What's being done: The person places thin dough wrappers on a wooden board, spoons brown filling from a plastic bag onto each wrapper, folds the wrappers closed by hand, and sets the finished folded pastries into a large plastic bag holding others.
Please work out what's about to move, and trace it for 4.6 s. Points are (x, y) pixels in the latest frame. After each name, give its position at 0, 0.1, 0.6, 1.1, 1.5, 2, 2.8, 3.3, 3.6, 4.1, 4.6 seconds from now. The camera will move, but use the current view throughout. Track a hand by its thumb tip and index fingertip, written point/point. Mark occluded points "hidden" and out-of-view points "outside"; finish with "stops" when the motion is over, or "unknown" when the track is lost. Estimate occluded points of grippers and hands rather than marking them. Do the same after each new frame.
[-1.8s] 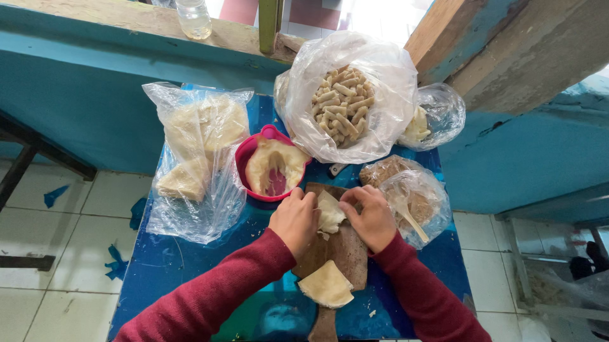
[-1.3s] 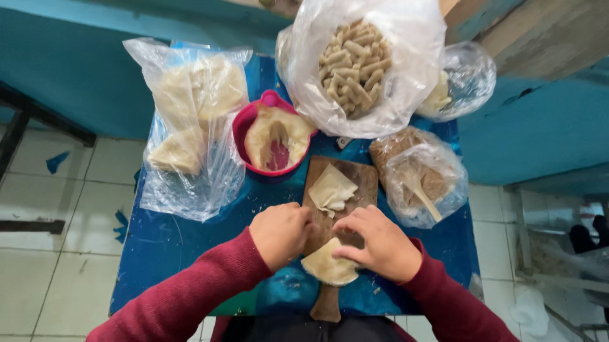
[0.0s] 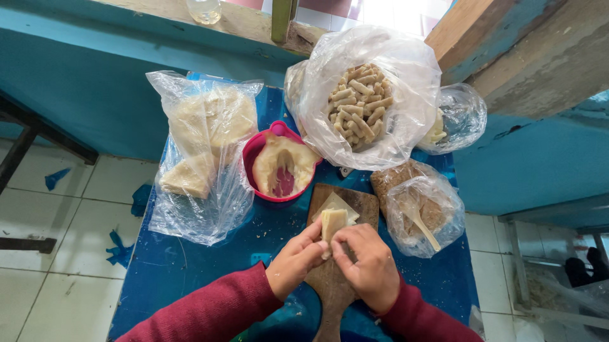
stack of dough wrappers: (333, 224) (332, 225) (332, 225) (329, 239) (289, 194) (298, 200) (329, 226) (323, 235) (317, 226) (290, 199) (298, 205)
thin dough wrapper: hidden hidden hidden (348, 224) (347, 223) (330, 223) (336, 216) stops
thin dough wrapper: hidden hidden hidden hidden hidden hidden hidden (333, 234) (342, 227) (328, 250) (334, 230)
left hand: (329, 243)/(339, 212) (326, 249)/(334, 211) (328, 248)/(329, 207) (323, 249)/(338, 217) (283, 209)/(281, 182) (288, 213)/(288, 183) (328, 249)/(328, 214) (321, 246)/(326, 219) (309, 234)/(314, 210) (282, 211)/(282, 189) (288, 216)/(288, 191)
right hand: (334, 248)/(336, 240) (334, 246)/(337, 237) (343, 242)/(341, 239) (361, 215)/(354, 202) (356, 216)/(360, 188) (346, 227)/(349, 204) (337, 245)/(339, 236) (344, 235)/(339, 223) (359, 222)/(355, 218) (341, 241)/(338, 238) (348, 231)/(349, 228)

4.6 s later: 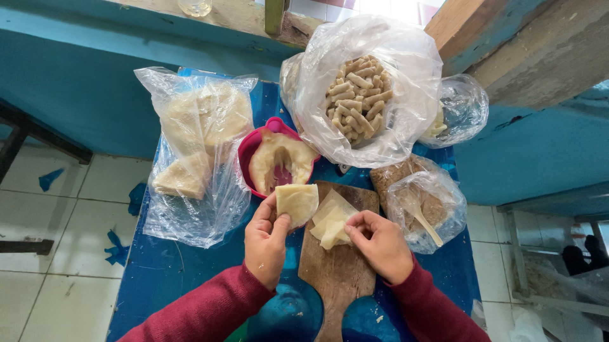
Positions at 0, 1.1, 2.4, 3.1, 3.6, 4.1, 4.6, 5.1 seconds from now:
stack of dough wrappers: (297, 203) (318, 217) (330, 225) (329, 256) (298, 265) (260, 254) (309, 262) (319, 262)
thin dough wrapper: hidden hidden hidden (337, 248) (346, 246) (335, 244) (351, 251) (351, 251)
left hand: (287, 215)/(286, 189) (303, 224)/(313, 202) (330, 252)/(317, 200) (320, 279)/(316, 221) (287, 287)/(276, 241) (256, 282)/(232, 244) (297, 286)/(288, 240) (315, 288)/(296, 239)
right hand: (349, 228)/(349, 225) (350, 240)/(359, 224) (335, 248)/(332, 239) (340, 264)/(335, 235) (360, 242)/(360, 235) (346, 239)/(349, 235) (328, 285)/(334, 271) (330, 282)/(326, 279)

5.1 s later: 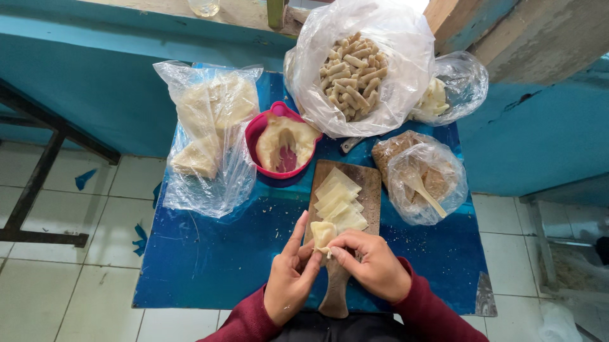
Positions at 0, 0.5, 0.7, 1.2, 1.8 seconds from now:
stack of dough wrappers: (323, 235) (325, 233) (326, 234) (327, 236) (325, 252)
right hand: (333, 252)/(330, 250) (332, 256)/(330, 251) (334, 253)/(331, 248) (340, 249)/(338, 245) (359, 244)/(362, 239)

